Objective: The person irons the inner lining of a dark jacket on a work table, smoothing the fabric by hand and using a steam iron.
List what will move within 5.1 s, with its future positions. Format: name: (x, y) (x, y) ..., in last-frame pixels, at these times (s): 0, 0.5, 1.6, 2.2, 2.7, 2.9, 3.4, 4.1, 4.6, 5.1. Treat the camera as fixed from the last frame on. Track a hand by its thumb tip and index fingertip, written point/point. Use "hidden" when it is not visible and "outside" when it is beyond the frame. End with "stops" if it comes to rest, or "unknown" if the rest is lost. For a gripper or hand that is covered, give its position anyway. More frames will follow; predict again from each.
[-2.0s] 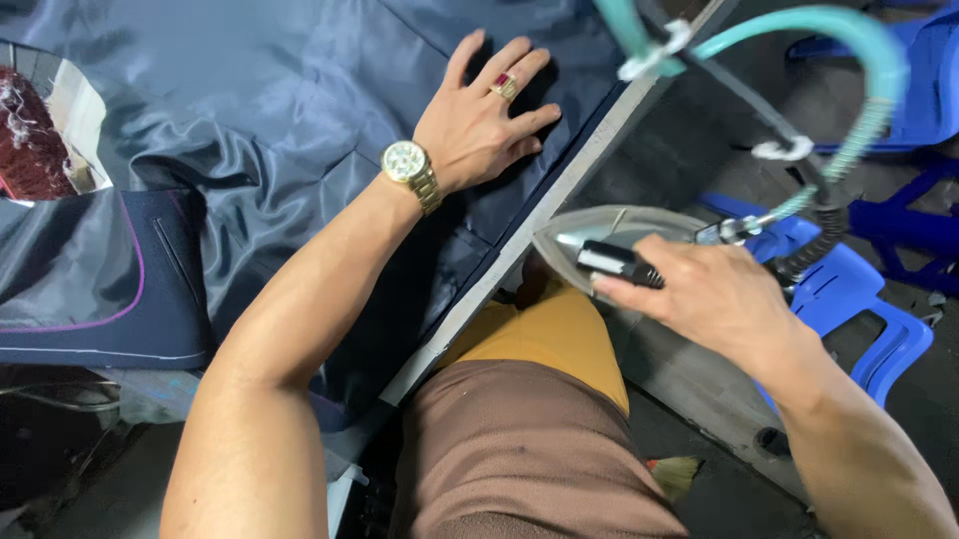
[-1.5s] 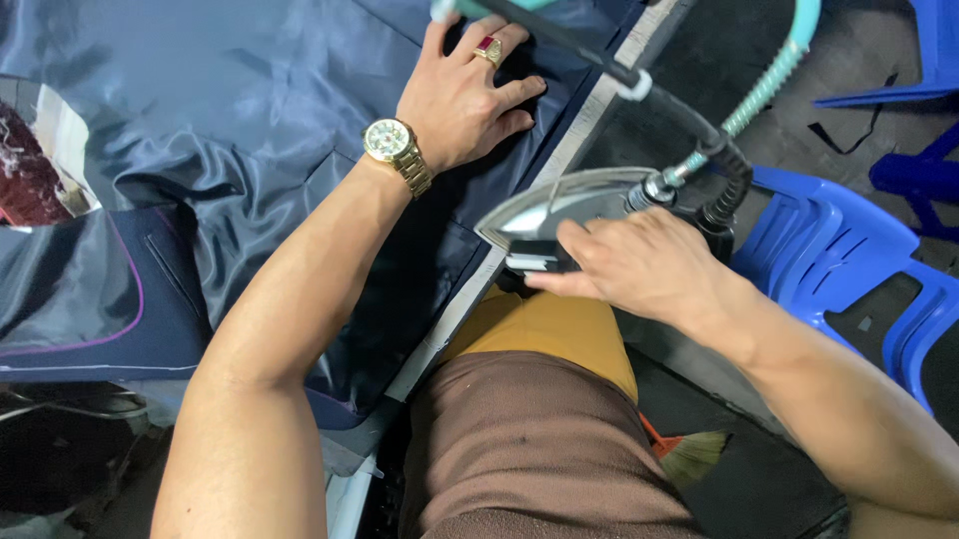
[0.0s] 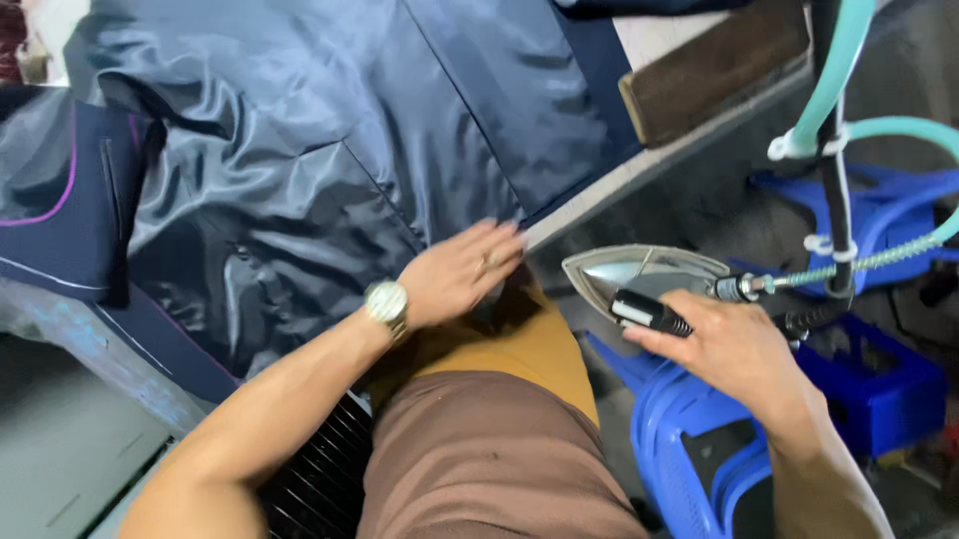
steam iron with black handle: (653, 289) (703, 261) (708, 242) (718, 237) (717, 236) (712, 237) (710, 233) (708, 219) (691, 226) (712, 222)
left hand: (495, 268)/(514, 253) (566, 286)/(576, 268) (547, 224)/(543, 202) (561, 187)/(562, 175) (543, 135)/(544, 111) (541, 90)/(539, 42) (459, 100)/(477, 77) outside (498, 98)/(487, 121) (553, 203)/(555, 190)
right hand: (661, 342)/(631, 320) (695, 320)/(726, 279) (700, 297)/(732, 262) (711, 290)/(724, 258) (704, 286)/(719, 258) (699, 291)/(729, 254) (692, 291)/(726, 254) (678, 274)/(714, 251) (669, 276)/(700, 251) (693, 273)/(709, 249)

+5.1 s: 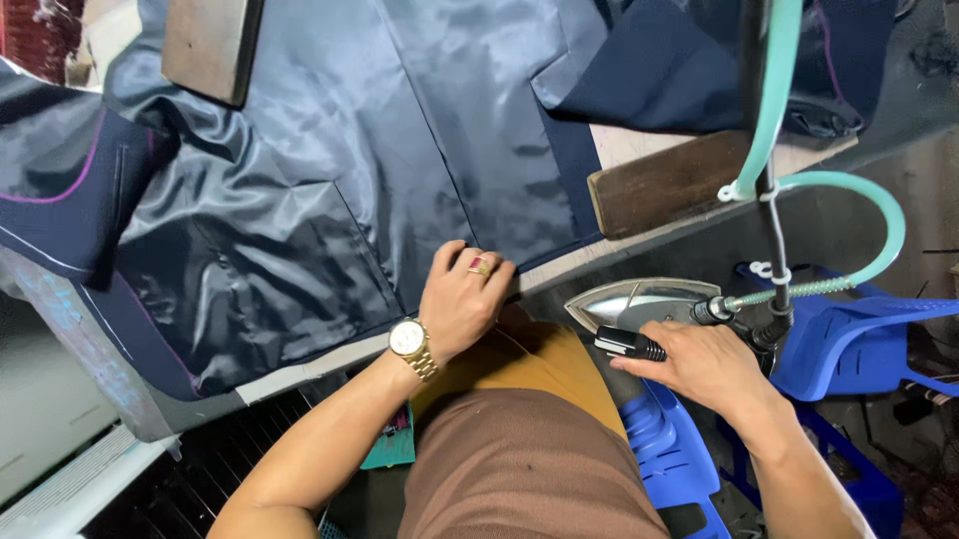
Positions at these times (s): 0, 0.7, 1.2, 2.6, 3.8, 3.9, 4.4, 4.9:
steam iron with black handle: (647, 319) (656, 325) (649, 316) (665, 335) (665, 311) (663, 308) (648, 309) (624, 301)
pale wooden pressing block: (211, 36) outside hidden (327, 17) stops
left hand: (503, 276)/(507, 265) (267, 8)/outside unknown
right hand: (621, 364)/(644, 343) (627, 377)/(664, 353) (621, 366)/(657, 344) (633, 381)/(657, 354) (643, 345)/(673, 329) (641, 340)/(671, 330) (621, 332)/(663, 340) (588, 322)/(641, 336)

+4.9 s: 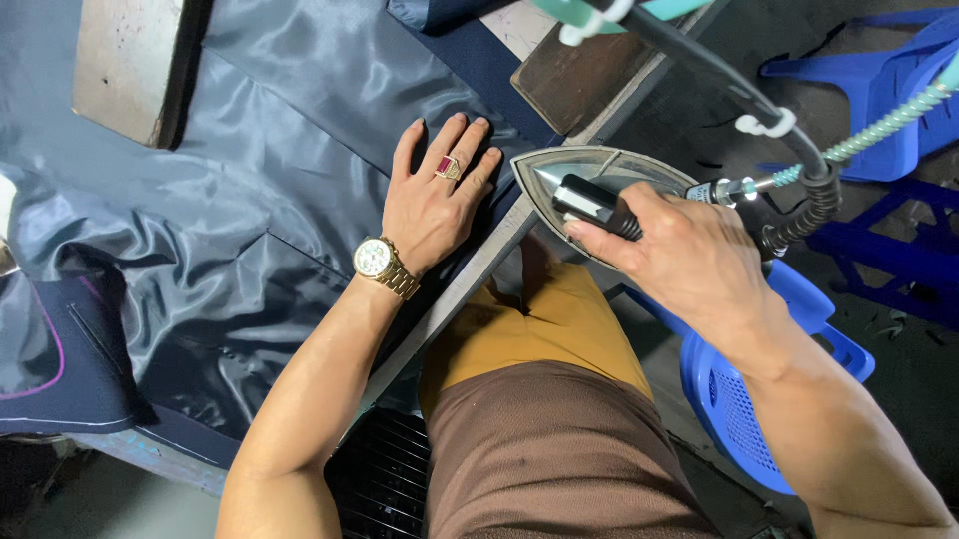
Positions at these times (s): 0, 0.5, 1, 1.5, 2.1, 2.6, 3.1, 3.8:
steam iron with black handle: (607, 196) (579, 231) (584, 194) (585, 238) (546, 255) (589, 202) (572, 215) (584, 204)
left hand: (481, 173)/(496, 150) (467, 202)/(469, 155) (470, 219)/(467, 157) (461, 217)/(463, 155) (451, 231)/(455, 156) (449, 238)/(455, 160) (453, 242)/(471, 217) (455, 268)/(464, 236)
right hand: (577, 239)/(645, 223) (551, 283)/(612, 254) (554, 242)/(619, 222) (562, 281)/(610, 260) (520, 312)/(571, 279) (568, 249)/(622, 231) (549, 262)/(606, 238) (565, 251)/(612, 225)

